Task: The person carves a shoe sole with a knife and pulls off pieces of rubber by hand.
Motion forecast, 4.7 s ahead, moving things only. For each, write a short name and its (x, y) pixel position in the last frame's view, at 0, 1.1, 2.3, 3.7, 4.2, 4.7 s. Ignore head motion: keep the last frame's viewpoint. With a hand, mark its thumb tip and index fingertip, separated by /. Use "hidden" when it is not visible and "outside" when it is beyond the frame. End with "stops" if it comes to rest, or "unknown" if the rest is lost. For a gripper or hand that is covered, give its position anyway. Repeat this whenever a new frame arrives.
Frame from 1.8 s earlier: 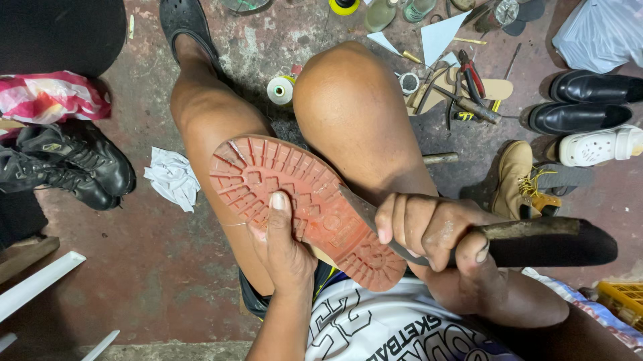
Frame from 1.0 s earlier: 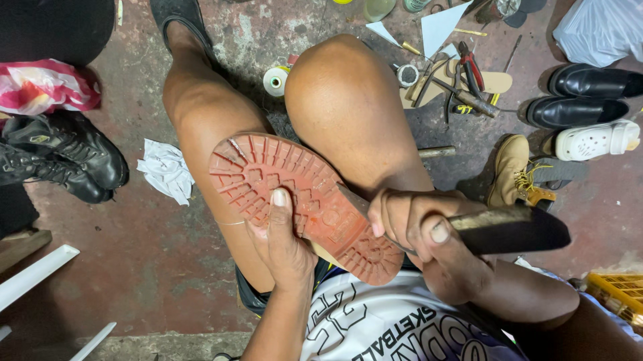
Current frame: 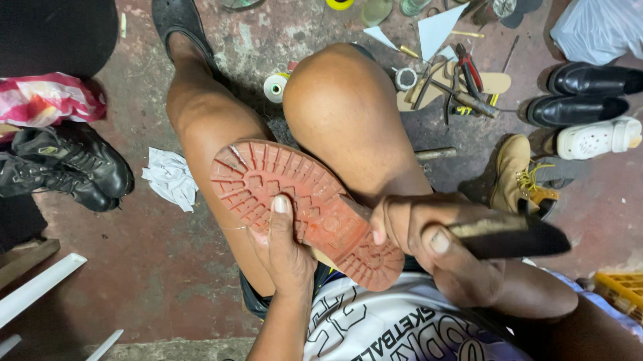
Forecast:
long dark steel knife: (440, 235) (373, 285) (359, 278) (452, 232) (449, 219) (474, 198)
right hand: (442, 234)/(434, 259) (334, 355)/(366, 313) (326, 324)/(346, 294) (473, 241)/(444, 257) (469, 230)/(450, 245) (494, 230)/(474, 240)

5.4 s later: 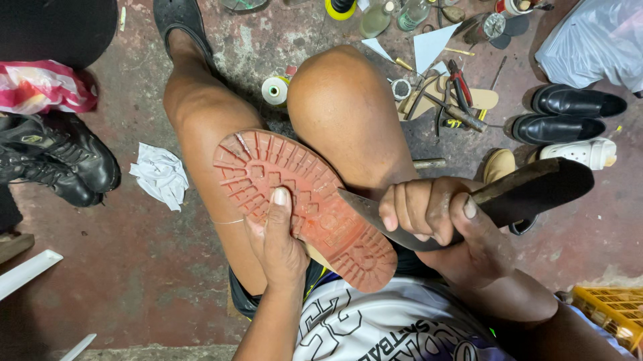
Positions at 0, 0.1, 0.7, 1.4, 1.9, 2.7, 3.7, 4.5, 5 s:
long dark steel knife: (457, 214) (457, 213) (438, 219) (439, 197) (460, 232) (482, 269) (448, 233) (448, 217) (392, 292)
left hand: (281, 194)/(261, 163) (282, 194)/(262, 162) (286, 188)/(272, 160) (283, 188)/(260, 157) (304, 188)/(286, 157) (306, 192)/(286, 154) (300, 188)/(276, 156) (301, 185)/(277, 157) (299, 184)/(266, 148)
right hand: (468, 200)/(453, 239) (466, 200)/(450, 241) (440, 220)/(418, 242) (445, 182)/(422, 219) (478, 230)/(445, 253) (497, 276)/(470, 290) (467, 238)/(424, 249) (472, 221)/(432, 242) (365, 339)/(380, 314)

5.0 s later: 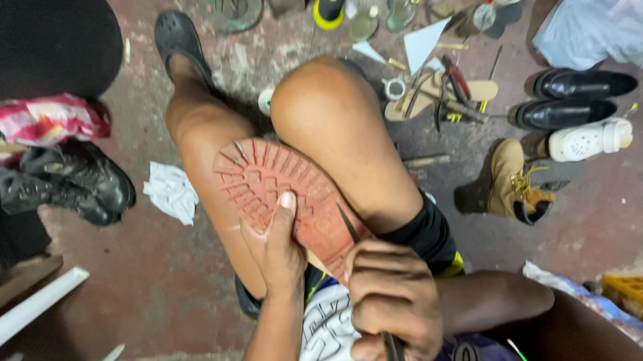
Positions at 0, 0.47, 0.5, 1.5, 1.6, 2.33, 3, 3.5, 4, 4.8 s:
long dark steel knife: (380, 296) (360, 285) (360, 284) (339, 277) (337, 275) (321, 267) (488, 241) (448, 228) (441, 226) (442, 238)
left hand: (288, 196)/(256, 164) (288, 202)/(255, 173) (288, 202)/(255, 173) (286, 207)/(245, 180) (286, 207)/(245, 180) (295, 210)/(269, 185) (286, 207)/(258, 175) (291, 206)/(256, 177) (293, 208)/(262, 180) (294, 206)/(263, 180)
right hand: (353, 344)/(371, 318) (321, 330)/(354, 308) (320, 329)/(354, 308) (299, 324)/(334, 301) (295, 325)/(330, 297) (280, 314)/(305, 286) (522, 257)/(462, 258) (465, 228)/(436, 253) (451, 226)/(431, 253) (454, 238)/(426, 262)

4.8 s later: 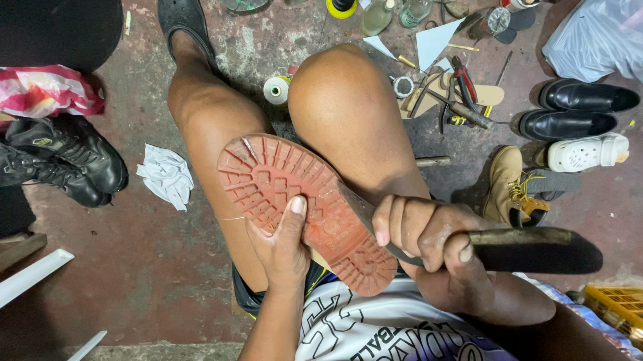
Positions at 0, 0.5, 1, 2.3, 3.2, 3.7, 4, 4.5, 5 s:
long dark steel knife: (457, 245) (450, 250) (440, 219) (442, 214) (437, 204) (484, 203) (454, 204) (442, 194) (430, 205)
left hand: (298, 199)/(267, 170) (299, 200)/(267, 168) (303, 195)/(278, 166) (305, 196)/(294, 166) (304, 195)/(286, 167) stops
right hand: (473, 247)/(437, 267) (468, 259)/(432, 270) (439, 208)/(433, 241) (434, 208)/(435, 242) (460, 194)/(429, 229) (533, 171)/(469, 227) (485, 187)/(442, 232) (463, 170)/(430, 225) (442, 205)/(411, 229)

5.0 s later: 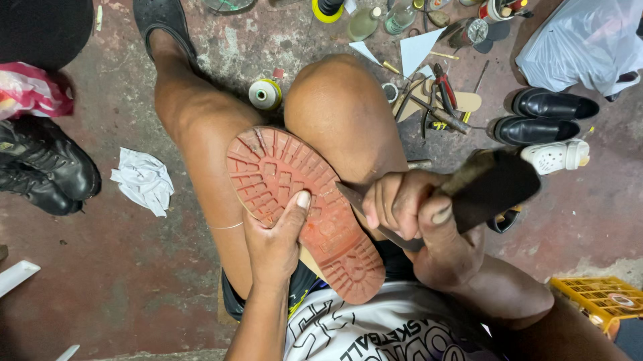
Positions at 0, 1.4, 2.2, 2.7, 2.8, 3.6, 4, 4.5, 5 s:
shoe with red-brown treaded rubber sole: (307, 211) (305, 215) (306, 214) (301, 222) (300, 223) (305, 217) (307, 218) stops
long dark steel knife: (432, 209) (361, 291) (351, 282) (341, 280) (343, 279) (325, 293) (522, 213) (481, 238) (462, 236)
left hand: (303, 198)/(282, 169) (300, 201)/(262, 159) (293, 195)/(254, 160) (300, 214)/(275, 186) (299, 217)/(277, 191) (306, 218)/(279, 188) (301, 208)/(270, 172) (310, 210)/(299, 179) (309, 209)/(302, 182)
right hand: (445, 209)/(411, 233) (324, 342)/(355, 309) (308, 335)/(339, 299) (308, 327)/(330, 301) (308, 326)/(326, 298) outside/(301, 306) (529, 215)/(481, 240) (504, 237)/(461, 261) (479, 243)/(453, 260)

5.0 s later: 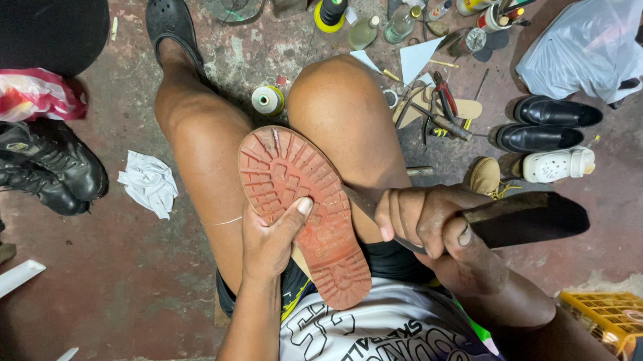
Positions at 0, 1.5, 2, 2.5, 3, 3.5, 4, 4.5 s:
long dark steel knife: (452, 226) (430, 201) (422, 197) (392, 322) (355, 285) (348, 280) (340, 272) (316, 272)
left hand: (306, 203)/(300, 177) (310, 203)/(303, 177) (309, 200)/(301, 175) (304, 199)/(294, 169) (304, 203)/(287, 167) (305, 206)/(281, 168) (306, 210)/(283, 178) (309, 209)/(285, 179)
right hand: (466, 230)/(444, 251) (430, 205)/(434, 231) (422, 197)/(422, 224) outside/(383, 330) (313, 330)/(341, 301) (310, 343)/(331, 298) (307, 334)/(329, 290) (299, 329)/(297, 290)

